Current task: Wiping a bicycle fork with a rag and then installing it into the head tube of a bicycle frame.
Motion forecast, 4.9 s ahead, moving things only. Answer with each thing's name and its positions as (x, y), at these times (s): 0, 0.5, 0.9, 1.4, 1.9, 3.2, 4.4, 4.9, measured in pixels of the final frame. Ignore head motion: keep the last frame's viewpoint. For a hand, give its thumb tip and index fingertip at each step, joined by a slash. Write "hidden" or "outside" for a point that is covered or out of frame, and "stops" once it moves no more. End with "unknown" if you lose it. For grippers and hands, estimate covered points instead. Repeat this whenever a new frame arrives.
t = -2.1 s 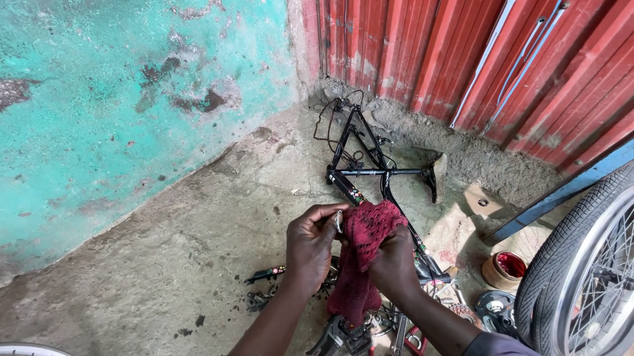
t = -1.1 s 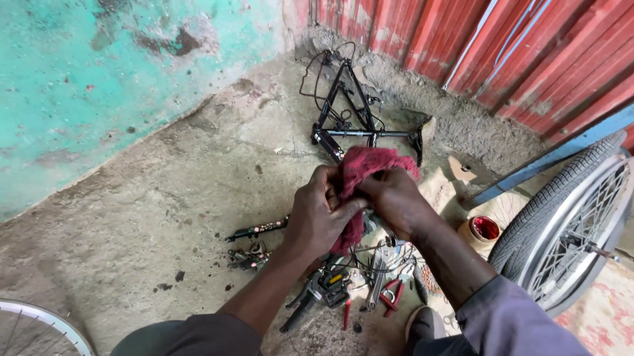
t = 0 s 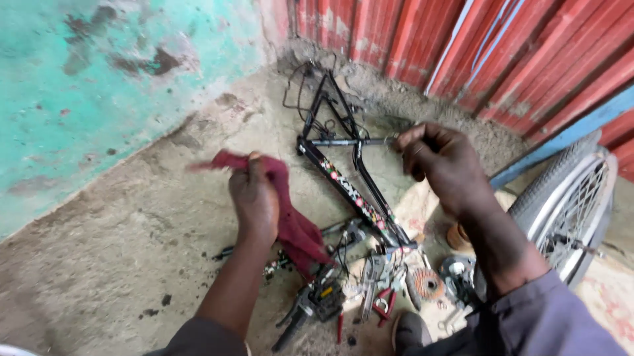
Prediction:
maroon rag: (282, 213) (317, 245) (322, 242) (320, 239) (318, 245) (320, 238) (318, 252) (319, 250)
metal bearing ring: (393, 142) (415, 181) (407, 218) (408, 221) (409, 231) (405, 231) (408, 238) (410, 231)
left hand: (262, 155)/(281, 169) (352, 240)/(354, 242) (377, 244)/(377, 239) (371, 236)/(376, 239) (374, 247)/(373, 247) (367, 252)/(369, 245) (360, 253)/(362, 252) (366, 245)/(361, 248)
right hand: (402, 145)/(396, 146) (425, 179)/(420, 182) (414, 218)/(410, 220) (415, 220)/(411, 221) (418, 231)/(414, 233) (413, 230)/(407, 230) (418, 237)/(414, 240) (420, 232)/(415, 234)

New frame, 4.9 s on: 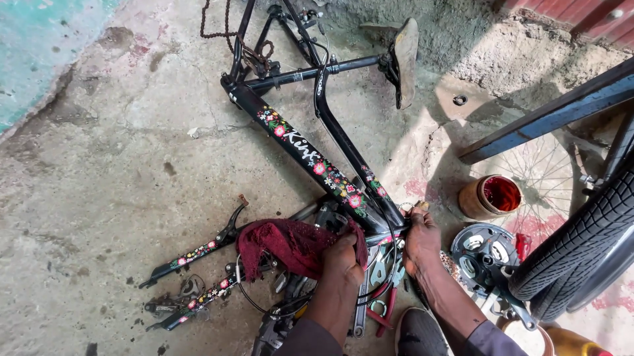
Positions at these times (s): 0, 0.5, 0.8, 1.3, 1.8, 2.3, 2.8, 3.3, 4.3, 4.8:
maroon rag: (292, 247) (291, 249) (299, 243) (301, 245) (299, 234) (304, 238) (309, 241) stops
left hand: (352, 234)/(347, 233) (356, 253)/(359, 233) (318, 245)/(320, 225) (303, 248)/(305, 233) (283, 275)/(285, 260) (284, 283)/(286, 267) (292, 280)/(293, 265) (300, 280)/(301, 265) (311, 271)/(311, 255) (306, 276)/(306, 259)
right hand: (425, 215)/(419, 219) (424, 213)/(417, 212) (425, 212)/(415, 216) (430, 214)/(424, 221) (425, 215)/(419, 222) (428, 209)/(421, 216) (425, 211)/(418, 217) (423, 210)/(417, 214) (411, 228)/(413, 215) (412, 227)/(413, 215)

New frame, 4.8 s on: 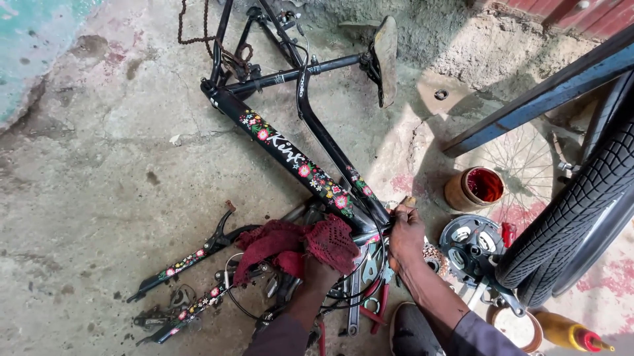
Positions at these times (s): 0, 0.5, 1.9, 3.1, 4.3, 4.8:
maroon rag: (302, 245) (296, 247) (295, 248) (300, 248) (300, 253) (304, 231)
left hand: (299, 280)/(297, 263) (348, 239)/(345, 221) (344, 235)/(340, 232) (355, 265)/(357, 240) (316, 236)/(313, 233) (345, 229)/(345, 225)
right hand: (402, 223)/(402, 211) (410, 212)/(403, 217) (403, 215)/(396, 220) (396, 217)/(400, 211) (399, 218)/(391, 221) (395, 219)/(391, 215)

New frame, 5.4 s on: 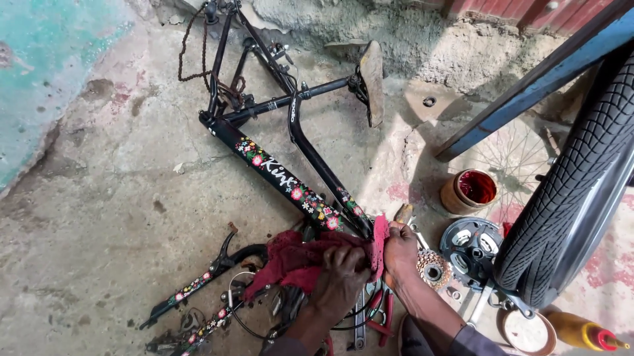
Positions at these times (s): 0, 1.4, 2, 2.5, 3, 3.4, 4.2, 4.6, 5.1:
maroon rag: (309, 258) (314, 251) (303, 230) (299, 263) (297, 260) (296, 260) (294, 263) (294, 261) (291, 266)
left hand: (367, 279)/(367, 273) (376, 259)/(375, 250) (334, 221)/(328, 209) (319, 227)/(359, 235) (328, 213)/(341, 217) (328, 216)/(350, 226) (306, 215)/(334, 229) (306, 214)/(339, 217) (304, 219)/(343, 226)
right hand: (394, 229)/(394, 225) (404, 229)/(399, 229) (402, 226)/(396, 227) (398, 228)/(391, 223) (400, 227)/(395, 227) (402, 227)/(397, 227) (399, 227)/(391, 229) (409, 236)/(399, 236) (390, 250)/(397, 249)

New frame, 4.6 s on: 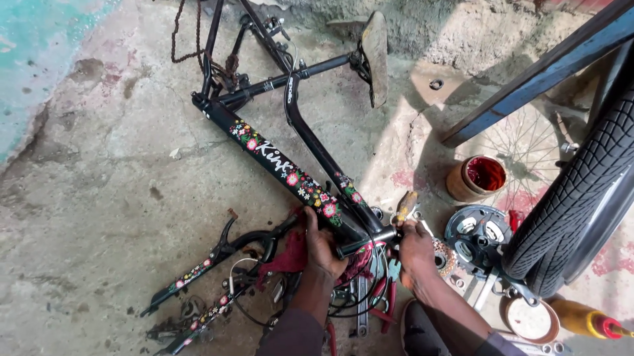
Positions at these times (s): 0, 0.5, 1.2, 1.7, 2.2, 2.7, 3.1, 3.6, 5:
maroon rag: (295, 255) (292, 261) (302, 259) (304, 259) (307, 258) (304, 261) (305, 259) (316, 255) outside
black floral bicycle frame: (280, 151) (284, 156) (286, 154) (290, 153) (294, 152) (293, 155) (293, 154) (292, 156) (250, 148)
left hand: (307, 207)/(340, 210) (305, 213)/(345, 219) (337, 218)/(345, 223) (340, 223)/(337, 228) (361, 251)/(360, 242) (353, 239)/(354, 241) (357, 246)/(348, 244) (352, 267)/(354, 256) outside
right hand: (412, 229)/(402, 229) (392, 243)/(399, 241) (412, 214)/(403, 218) (412, 218)/(405, 218) (417, 228)/(411, 220) (413, 230)/(409, 227) (410, 235)/(407, 226) (415, 228)/(407, 225) outside

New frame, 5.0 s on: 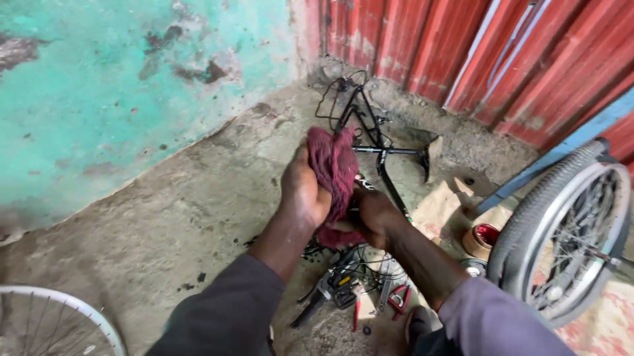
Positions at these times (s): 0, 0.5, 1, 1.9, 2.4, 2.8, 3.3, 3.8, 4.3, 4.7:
maroon rag: (334, 178) (333, 177) (315, 237) (487, 230) outside hidden hidden hidden hidden hidden
metal bearing ring: hidden hidden (326, 153) (383, 183) (468, 253) (391, 174) (351, 159) (340, 163) (324, 174) hidden
left hand: (306, 140)/(325, 138) (330, 157)/(317, 143) (319, 153)/(323, 154) (381, 181)/(385, 179) (472, 239)/(476, 246) (389, 167)/(394, 158) (342, 162)/(345, 156) (330, 161)/(338, 160) (326, 157)/(336, 159) (378, 155)/(385, 162)
right hand: (346, 194)/(330, 196) (373, 132)/(363, 146) (330, 166)/(329, 166) (524, 223)/(538, 208) outside (412, 174)/(411, 171) (357, 156)/(359, 146) (350, 157)/(348, 153) (349, 172)/(349, 170) (405, 180)/(410, 178)

